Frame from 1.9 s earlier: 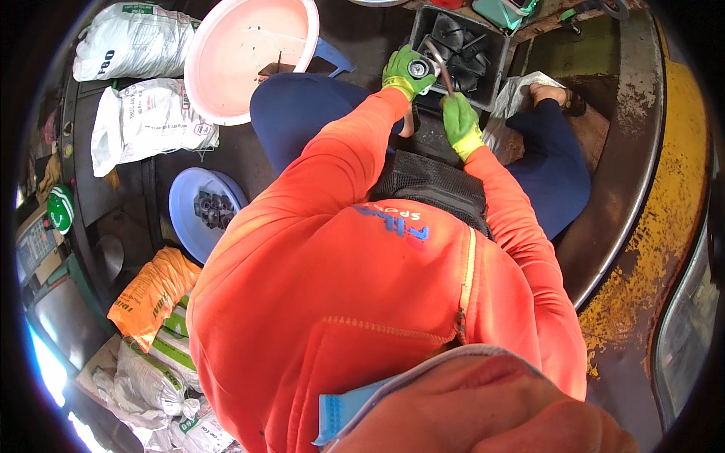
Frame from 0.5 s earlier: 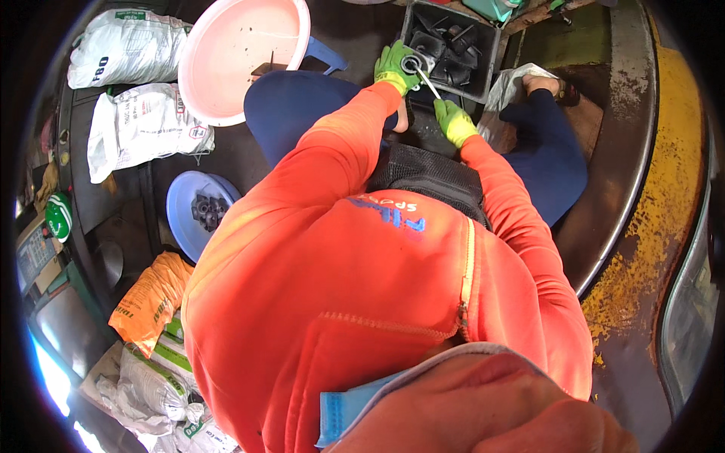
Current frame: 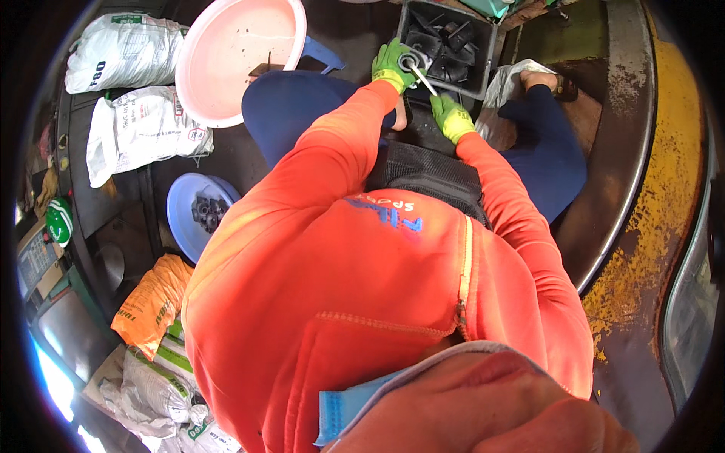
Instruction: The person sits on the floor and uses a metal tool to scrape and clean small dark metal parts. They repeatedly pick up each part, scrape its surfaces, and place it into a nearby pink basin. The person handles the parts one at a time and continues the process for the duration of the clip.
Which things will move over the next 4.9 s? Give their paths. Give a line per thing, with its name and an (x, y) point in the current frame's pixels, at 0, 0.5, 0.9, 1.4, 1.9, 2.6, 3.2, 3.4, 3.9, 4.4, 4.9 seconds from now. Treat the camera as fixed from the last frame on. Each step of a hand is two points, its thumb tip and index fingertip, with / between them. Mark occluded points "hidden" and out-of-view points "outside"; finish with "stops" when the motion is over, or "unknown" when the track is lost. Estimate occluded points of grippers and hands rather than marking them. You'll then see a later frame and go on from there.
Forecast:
hooked metal scraper rod: (424, 79) (428, 78) (429, 69) (428, 68) (453, 55) (515, 72) (447, 64) (430, 76) (448, 53) (429, 66) (428, 80)
dark square metal part with round hub: (409, 62) (409, 63) (408, 62) (409, 64) (403, 34) outside stops
dark square metal part with round hub: hidden hidden hidden hidden hidden (421, 49) (415, 56) (409, 60) stops
left hand: (418, 74)/(402, 44) (417, 73)/(404, 47) (420, 76)/(404, 48) (419, 76)/(408, 52) (417, 45)/(401, 24) (422, 32)/(414, 29) (402, 76)/(406, 74) (396, 86)/(394, 80) (422, 74)/(415, 50) stops
right hand: (434, 96)/(436, 99) (435, 95)/(440, 98) (436, 95)/(440, 99) (435, 96)/(439, 102) (458, 91)/(454, 92) (506, 104)/(491, 108) (451, 90)/(448, 90) (441, 95)/(441, 99) (448, 91)/(444, 92) (436, 95)/(436, 95) (435, 98)/(436, 101)

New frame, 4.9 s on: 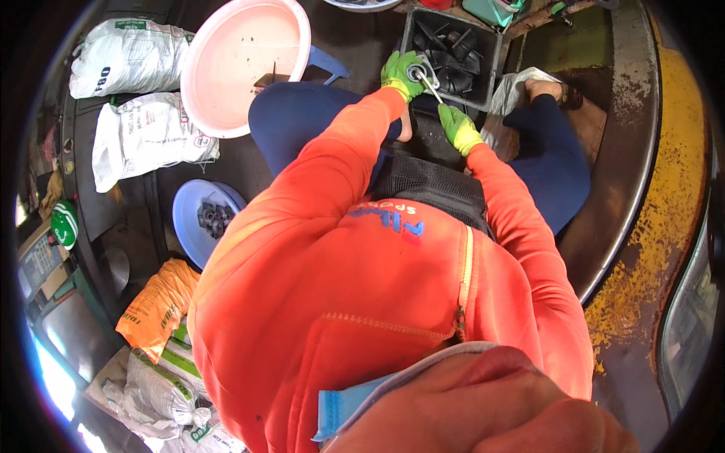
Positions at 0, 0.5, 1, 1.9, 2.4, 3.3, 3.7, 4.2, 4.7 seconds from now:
hooked metal scraper rod: (433, 91) (430, 92) (437, 93) (435, 86) (430, 94) (437, 92) (438, 83) (526, 85) (504, 83)
dark square metal part with round hub: (417, 72) (417, 74) (417, 74) (416, 76) (418, 77) (417, 76) (418, 76) outside outside
left hand: (427, 82)/(416, 63) (427, 86)/(417, 62) (427, 87)/(418, 62) (429, 89)/(420, 65) (427, 88)/(418, 65) (426, 87)/(420, 64) (427, 89)/(419, 63) (404, 7)/outside (432, 36)/(432, 32)
right hand: (440, 109)/(441, 112) (440, 113)/(441, 116) (443, 112)/(441, 117) (442, 108)/(438, 114) (438, 111)/(435, 119) (444, 111)/(443, 116) (450, 107)/(448, 111) (519, 116)/(503, 115) (497, 113)/(488, 111)

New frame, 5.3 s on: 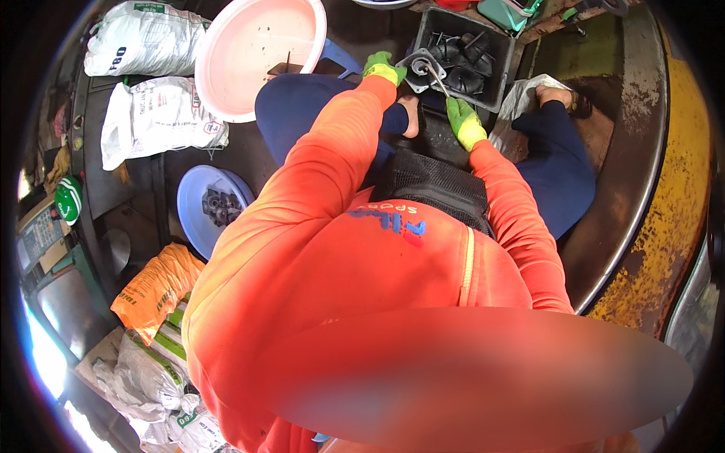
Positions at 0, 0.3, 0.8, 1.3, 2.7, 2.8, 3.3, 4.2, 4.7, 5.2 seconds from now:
hooked metal scraper rod: (438, 82) (439, 60) (442, 84) (446, 66) (448, 77) (444, 82) (441, 89) (548, 97) (546, 91) (495, 71)
dark square metal part with round hub: (420, 68) (424, 68) (425, 70) (426, 70) (426, 75) (426, 73) (425, 72) outside outside hidden
dark square metal part with round hub: hidden hidden hidden hidden hidden hidden hidden (451, 49) (449, 56) (440, 61)
left hand: (409, 78)/(401, 60) (435, 78)/(427, 58) (437, 78)/(425, 60) (437, 77)/(428, 62) (440, 85)/(426, 63) (437, 83)/(425, 63) (435, 83)/(429, 61) outside (440, 72)/(438, 70) (412, 61)/(413, 55)
right hand: (449, 100)/(449, 104) (452, 93)/(452, 93) (452, 98)/(455, 99) (450, 96)/(454, 100) (455, 105)/(457, 107) (454, 105)/(458, 107) (450, 104)/(453, 106) (536, 127)/(522, 122) (538, 117)/(517, 116) (494, 99)/(478, 103)

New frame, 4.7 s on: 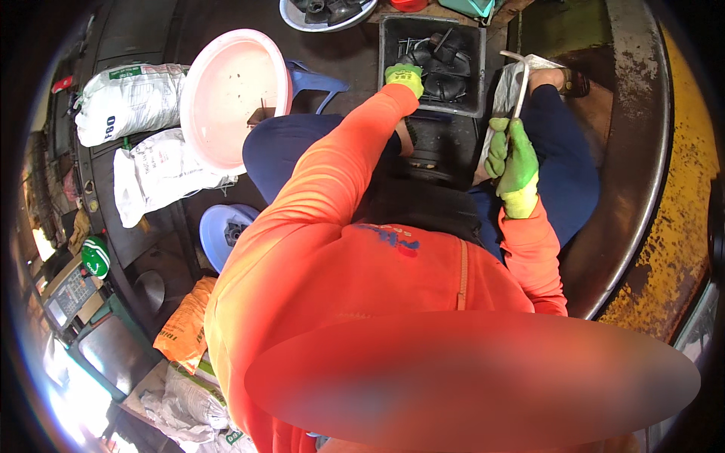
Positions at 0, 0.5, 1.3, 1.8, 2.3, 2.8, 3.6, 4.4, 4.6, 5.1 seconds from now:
hooked metal scraper rod: (522, 88) (464, 76) (432, 74) (411, 89) (414, 102) (418, 93) (420, 83) (415, 101) (416, 109) (442, 76)
dark square metal part with round hub: (415, 68) (404, 77) (394, 84) (394, 85) (397, 83) (397, 81) (403, 83) (406, 85) (406, 85) (400, 79)
left hand: (417, 80)/(415, 78) (384, 77)/(384, 69) (414, 86)/(401, 69) (417, 88)/(402, 66) (414, 90)/(399, 65) (415, 87)/(400, 70) (417, 92)/(404, 70) (418, 94)/(407, 73) (419, 98)/(410, 76) (412, 83)/(398, 64)
right hand: (518, 122)/(494, 126) (468, 108)/(453, 115) (432, 109)/(432, 106) (427, 115)/(430, 115) (425, 113)/(431, 116) (431, 116)/(437, 120) (425, 120)/(427, 118) (426, 123)/(430, 128) (427, 123)/(429, 135) (451, 117)/(444, 116)

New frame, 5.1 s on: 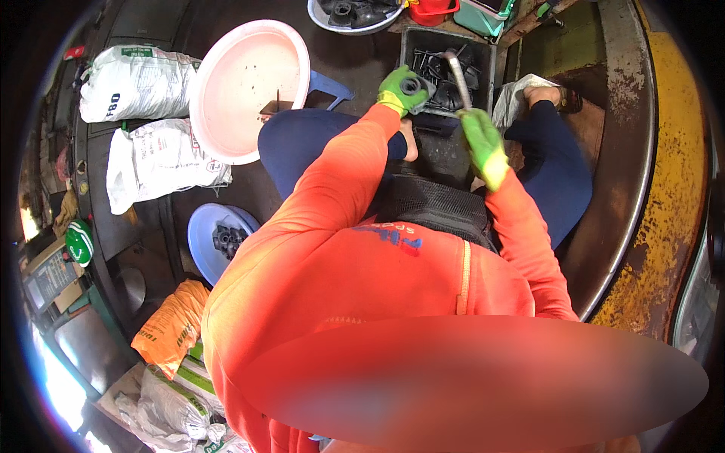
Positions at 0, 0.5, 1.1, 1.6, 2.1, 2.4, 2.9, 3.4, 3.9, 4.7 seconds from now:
hooked metal scraper rod: (461, 82) (537, 93) (503, 91) (433, 100) (454, 88) (454, 85) (435, 96) (436, 113) (437, 100) (527, 104)
dark square metal part with round hub: (412, 87) (367, 15) hidden hidden hidden hidden hidden hidden hidden hidden
dark square metal part with round hub: hidden hidden (433, 67) (413, 91) (418, 92) (419, 93) (420, 94) (420, 95) (421, 95) (360, 5)
left hand: (425, 91)/(413, 72) (423, 41)/(415, 39) (435, 77)/(431, 74) (407, 117)/(401, 111) (427, 102)/(418, 79) (430, 103)/(421, 81) (430, 102)/(420, 83) (428, 104)/(420, 83) (428, 109)/(423, 86) (368, 2)/(357, 6)
right hand: (467, 119)/(459, 118) (528, 123)/(512, 120) (502, 120)/(489, 123) (442, 119)/(445, 124) (450, 117)/(451, 115) (447, 119)/(447, 118) (449, 121)/(452, 125) (448, 127)/(453, 129) (447, 126)/(451, 130) (524, 138)/(509, 143)

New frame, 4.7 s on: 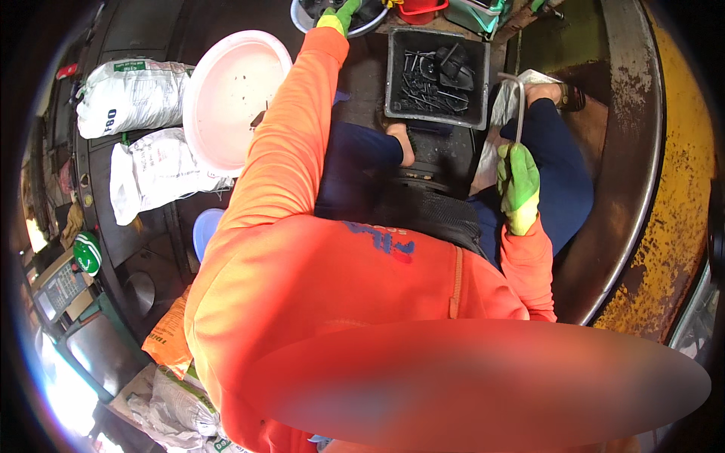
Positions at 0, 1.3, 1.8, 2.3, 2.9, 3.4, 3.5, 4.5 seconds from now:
hooked metal scraper rod: (521, 110) (422, 109) (421, 111) (425, 94) (430, 93) (424, 108) (424, 95) (424, 112)
dark square metal part with round hub: (451, 62) (404, 95) (411, 95) stops
left hand: (352, 4)/(342, 9) (406, 116)/(390, 88) (422, 103)/(412, 84) (423, 106)/(410, 79) (421, 107)/(407, 77) stops
right hand: (517, 147)/(501, 152) (434, 128)/(440, 131) (441, 133)/(443, 133) (437, 129)/(437, 127) (438, 126)/(442, 126) (438, 130)/(444, 131) stops

